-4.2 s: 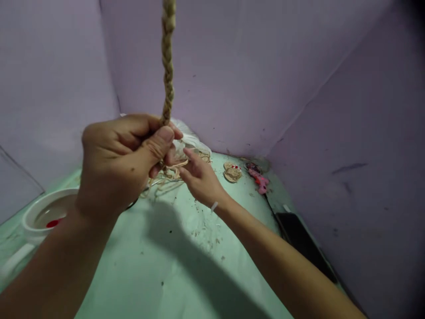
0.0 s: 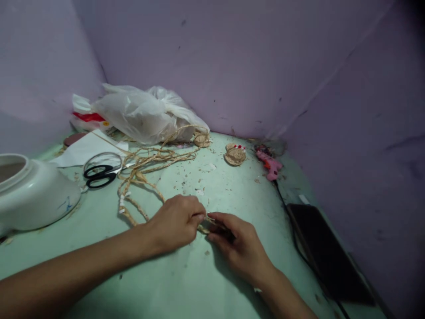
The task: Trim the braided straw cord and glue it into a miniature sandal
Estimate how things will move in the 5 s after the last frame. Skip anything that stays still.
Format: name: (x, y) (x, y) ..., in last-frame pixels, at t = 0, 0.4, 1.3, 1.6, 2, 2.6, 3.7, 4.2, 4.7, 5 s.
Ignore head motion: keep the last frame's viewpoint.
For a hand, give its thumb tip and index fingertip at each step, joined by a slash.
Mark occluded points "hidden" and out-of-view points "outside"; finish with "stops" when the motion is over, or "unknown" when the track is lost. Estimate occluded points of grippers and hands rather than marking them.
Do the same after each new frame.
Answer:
braided straw cord: (203, 229) (209, 226) (210, 225) (208, 223) (211, 227) (214, 229) (207, 208) (208, 208) (211, 203) (211, 203)
miniature straw sandal with red and white beads: (234, 155) (234, 155) (234, 153) (233, 151) (239, 150) (217, 177) (213, 189) stops
left hand: (202, 215)/(202, 224) (196, 230)/(201, 233) (199, 227)/(200, 231) (205, 216)/(197, 225) (206, 221)/(199, 227) (197, 230)/(201, 234) (200, 217)/(206, 209) (199, 217)/(204, 218) (205, 180)/(208, 180) (208, 182)/(210, 184)
right hand: (212, 236)/(208, 217) (220, 226)/(219, 208) (241, 144)/(239, 141) (235, 139)/(236, 137) (256, 136)/(258, 126) (232, 197)/(232, 184) (220, 202)/(214, 207) (221, 203)/(217, 206) unknown

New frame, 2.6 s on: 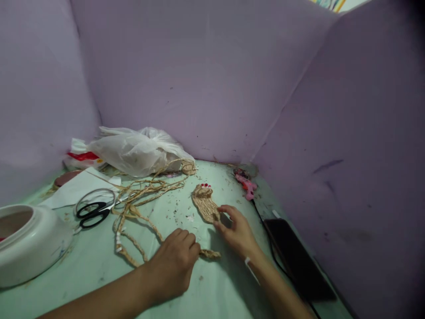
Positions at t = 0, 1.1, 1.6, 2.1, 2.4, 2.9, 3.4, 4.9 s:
braided straw cord: (206, 253) (199, 234) (199, 235) (202, 230) stops
miniature straw sandal with red and white beads: (205, 204) (203, 215) (203, 215) (203, 215) (204, 216) (205, 219) (205, 217) (205, 212)
left hand: (191, 258)/(195, 262) (193, 244)/(198, 236) (193, 245)/(196, 245) (196, 209)/(198, 208) (198, 210)/(200, 211) (195, 215)/(199, 213) (197, 214)/(200, 210) (195, 218)/(204, 219)
right hand: (219, 221)/(218, 210) (209, 227)/(205, 233) (210, 228)/(207, 232) unknown

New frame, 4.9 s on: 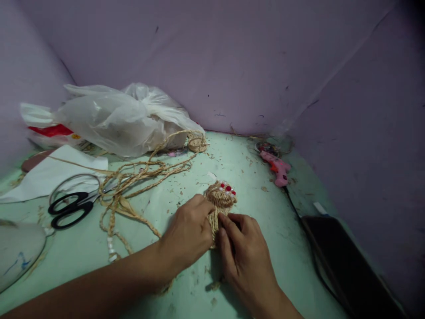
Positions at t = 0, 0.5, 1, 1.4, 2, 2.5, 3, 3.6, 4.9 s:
braided straw cord: (216, 284) (216, 284) (216, 284) (231, 272) (204, 266) (209, 302) (214, 314) (214, 298) (224, 283)
miniature straw sandal with red and white beads: (218, 208) (218, 214) (220, 215) (222, 222) stops
left hand: (203, 217)/(216, 218) (198, 207)/(206, 207) (198, 208)/(207, 206) (208, 226)/(196, 233) (191, 261)/(184, 262) (195, 263)/(191, 276) (202, 293)/(204, 304) (208, 275)/(206, 285) (217, 288)/(217, 276)
right hand: (223, 232)/(217, 215) (232, 223)/(225, 222) (245, 213)/(239, 214) (237, 231)/(234, 235) (226, 270)/(228, 279) (229, 283)/(240, 287) outside/(237, 306) (222, 302)/(216, 265) (255, 255)/(245, 244)

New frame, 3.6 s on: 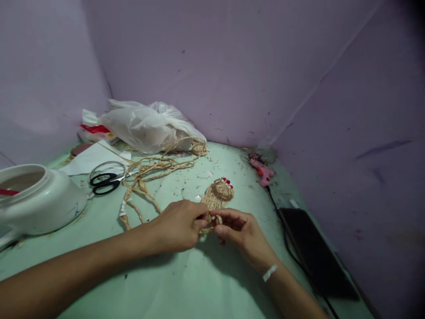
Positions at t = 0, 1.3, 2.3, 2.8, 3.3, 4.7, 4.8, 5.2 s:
braided straw cord: (207, 229) (214, 220) (223, 221) (218, 220) (207, 216) (204, 208) (205, 209) (205, 211)
miniature straw sandal with red and white beads: (217, 196) (217, 196) (217, 196) (217, 196) (217, 196) (211, 204) stops
left hand: (204, 223)/(202, 231) (209, 228)/(210, 226) (211, 231)/(204, 245) (204, 227)/(202, 237) (198, 222)/(196, 232) (196, 216)/(194, 224) (196, 214)/(193, 222) (199, 212)/(195, 222)
right hand: (212, 229)/(210, 215) (234, 205)/(230, 205) (239, 205)/(237, 205) (232, 205)/(232, 203) (239, 197)/(239, 195) (226, 210)/(230, 189) stops

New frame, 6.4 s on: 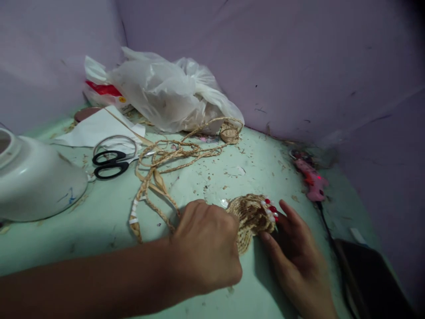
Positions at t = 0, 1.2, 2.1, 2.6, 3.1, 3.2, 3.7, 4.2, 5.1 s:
braided straw cord: (242, 223) (239, 226) (236, 227) (220, 212) (224, 212) (230, 206) (248, 244) (242, 238) (253, 252)
miniature straw sandal with red and white beads: (250, 219) (240, 222) (242, 220) (238, 219) (261, 156) (263, 156) stops
left hand: (231, 240)/(225, 243) (234, 229)/(219, 239) (231, 233)/(220, 235) (199, 214)/(185, 222) (206, 211)/(199, 218) (215, 207)/(209, 215) (242, 251)/(246, 249) (235, 238)/(233, 243) (244, 249)/(243, 254)
right hand: (266, 233)/(280, 204) (266, 234)/(274, 203) (267, 234)/(276, 204) (269, 229)/(271, 212) (278, 145)/(280, 134) (285, 151)/(287, 140) (255, 258)/(247, 234) (253, 248)/(248, 228) (313, 255)/(309, 279)

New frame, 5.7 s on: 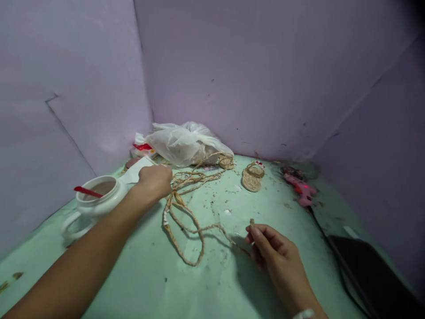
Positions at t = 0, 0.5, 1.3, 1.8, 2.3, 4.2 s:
braided straw cord: (222, 230) (235, 227) (251, 241) (223, 214) stops
black-handled scissors: hidden hidden (231, 219) (243, 239) (243, 246) hidden
left hand: (174, 186)/(173, 185) (162, 191)/(160, 191) (247, 229)/(242, 214) (237, 250)/(241, 250) (234, 263)/(241, 261) (179, 176)/(176, 182)
right hand: (249, 226)/(246, 236) (267, 219)/(259, 222) (266, 221)/(260, 216) (261, 224)/(261, 226) (252, 230)/(255, 241) (248, 230)/(249, 216)

